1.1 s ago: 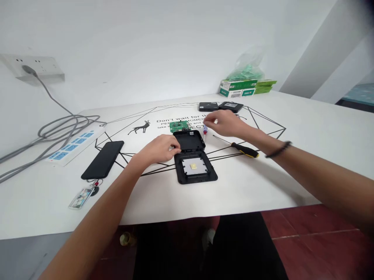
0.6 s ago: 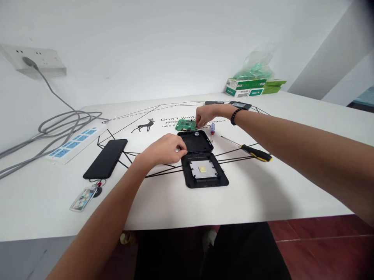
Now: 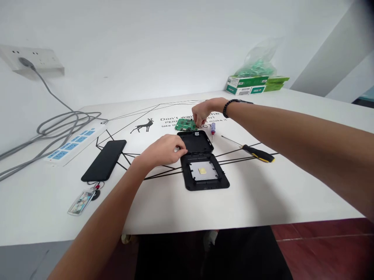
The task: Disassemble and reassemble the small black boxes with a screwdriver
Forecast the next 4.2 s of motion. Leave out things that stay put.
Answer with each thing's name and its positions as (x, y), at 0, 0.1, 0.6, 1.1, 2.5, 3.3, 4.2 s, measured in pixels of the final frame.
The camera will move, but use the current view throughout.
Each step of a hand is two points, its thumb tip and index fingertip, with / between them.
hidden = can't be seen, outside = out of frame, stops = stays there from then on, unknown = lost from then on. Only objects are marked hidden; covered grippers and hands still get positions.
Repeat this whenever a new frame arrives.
green circuit board: (185, 124) (186, 124) (201, 118) (193, 128) (189, 139) stops
black box shell: (196, 142) (196, 142) (196, 142) (191, 143) (190, 144) (190, 143) (186, 142)
black box cover with label: (204, 172) (204, 172) (204, 172) (204, 172) (204, 172) (203, 171) (211, 163)
left hand: (186, 151)/(185, 157) (186, 151)/(185, 156) (188, 152)/(182, 156) (184, 147)/(178, 143) (188, 149)/(182, 138) (183, 143)/(181, 128) (187, 151)/(176, 125)
right hand: (198, 131)/(200, 126) (199, 129)/(201, 127) (215, 123)/(218, 123) (209, 130)/(209, 130) (204, 140)/(203, 139) (206, 195)/(200, 174) (212, 193)/(200, 140)

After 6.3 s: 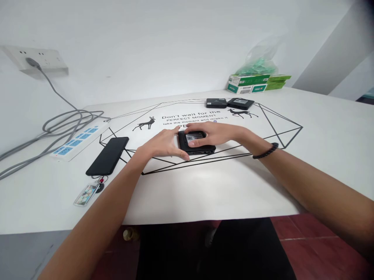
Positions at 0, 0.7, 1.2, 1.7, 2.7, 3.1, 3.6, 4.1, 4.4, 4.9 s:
left hand: (188, 158)/(182, 128) (164, 136)/(167, 135) (161, 135)/(166, 136) (163, 131)/(169, 129) (164, 122)/(170, 122) (166, 124)/(172, 123) (169, 125)/(174, 125) (168, 123)/(173, 122) (167, 121)/(173, 120) (169, 121)/(175, 119)
right hand: (187, 145)/(182, 135) (174, 145)/(177, 135) (176, 145)/(178, 136) (174, 145)/(179, 138) (173, 146)/(179, 137) (176, 132)/(178, 139) (179, 141)/(179, 135) stops

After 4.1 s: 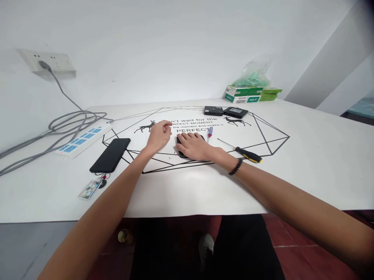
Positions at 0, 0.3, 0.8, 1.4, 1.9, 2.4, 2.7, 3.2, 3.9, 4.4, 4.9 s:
black and yellow screwdriver: (244, 152) (244, 152) (244, 152) (244, 152) (244, 152) (244, 152) (244, 152) (244, 152) (238, 145) (187, 120) (184, 123)
left hand: (168, 127)/(173, 126) (167, 125)/(173, 124) (169, 125)/(174, 123) (167, 126)/(172, 124) (170, 126)/(173, 124) (169, 124)/(172, 123) (171, 126)/(175, 127) (171, 128)/(173, 132) (170, 138)/(172, 142) (165, 133)/(168, 136) (164, 127)/(169, 129)
right hand: (177, 144)/(177, 140) (177, 144)/(177, 139) (177, 145)/(178, 140) (188, 126)/(183, 129) (182, 140)/(185, 141) (181, 145)/(183, 143) (212, 122)/(208, 129) (211, 128)/(211, 134) (229, 141)/(232, 141) (184, 118)/(186, 120) (183, 120)/(184, 121)

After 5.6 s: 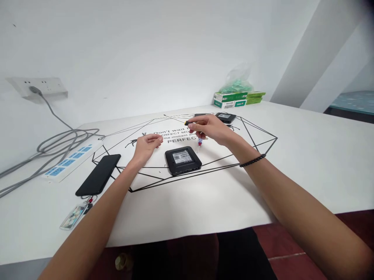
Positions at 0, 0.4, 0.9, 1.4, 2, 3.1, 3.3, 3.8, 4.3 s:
black and yellow screwdriver: (194, 122) (194, 126) (199, 122) (199, 127) (198, 128) (198, 126) (199, 125) (194, 142) (193, 144)
left hand: (165, 139)/(162, 139) (161, 134)/(158, 134) (168, 144)/(166, 143) (173, 149)/(170, 149) (175, 164)/(176, 163) (172, 160)/(174, 161) (173, 155)/(173, 149) (179, 173)/(177, 148) (178, 173)/(176, 148)
right hand: (187, 127)/(187, 127) (187, 126)/(187, 131) (192, 123)/(193, 127) (193, 128)/(194, 132) (192, 128)/(193, 132) (192, 127)/(194, 130) (193, 125)/(198, 127) (192, 143)/(193, 147) (191, 145)/(192, 150)

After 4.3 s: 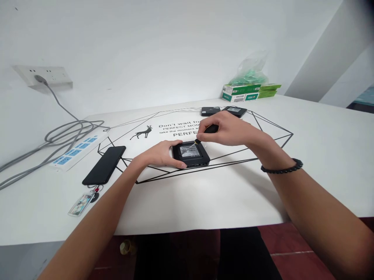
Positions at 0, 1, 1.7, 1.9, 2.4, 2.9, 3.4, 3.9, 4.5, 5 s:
black and yellow screwdriver: (205, 135) (181, 129) (181, 130) (180, 131) (227, 112) (230, 116) (210, 121) (200, 118) (198, 119) (197, 120)
left hand: (185, 167)/(183, 141) (174, 159)/(171, 160) (171, 135)/(168, 140) (177, 140)/(174, 143) (199, 138)/(197, 143) (191, 143)/(196, 144) (169, 163)/(165, 162) (168, 164)/(165, 169) (194, 146)/(192, 150) (208, 147)/(208, 149)
right hand: (200, 137)/(202, 142) (179, 134)/(175, 132) (179, 137)/(172, 130) (177, 137)/(172, 131) (217, 106)/(227, 112) (225, 110)/(229, 115) (207, 118)/(211, 120) (198, 122)/(195, 120) (195, 123)/(192, 117) (197, 124)/(189, 120)

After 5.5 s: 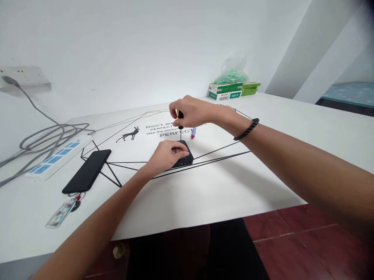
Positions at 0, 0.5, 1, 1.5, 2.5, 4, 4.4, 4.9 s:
black and yellow screwdriver: (180, 121) (200, 105) (210, 107) (202, 128) (194, 129) (187, 130) (188, 129) (205, 113)
left hand: (188, 153)/(188, 156) (187, 153)/(190, 157) (188, 154)/(190, 158) (175, 150)/(174, 144) (181, 160)/(176, 146) (181, 161)/(176, 149) stops
right hand: (177, 125)/(175, 120) (191, 100)/(190, 98) (199, 102)/(200, 101) (196, 125)/(196, 124) (187, 127)/(188, 127) (182, 140)/(179, 133) (181, 137)/(183, 131) (192, 115)/(200, 117)

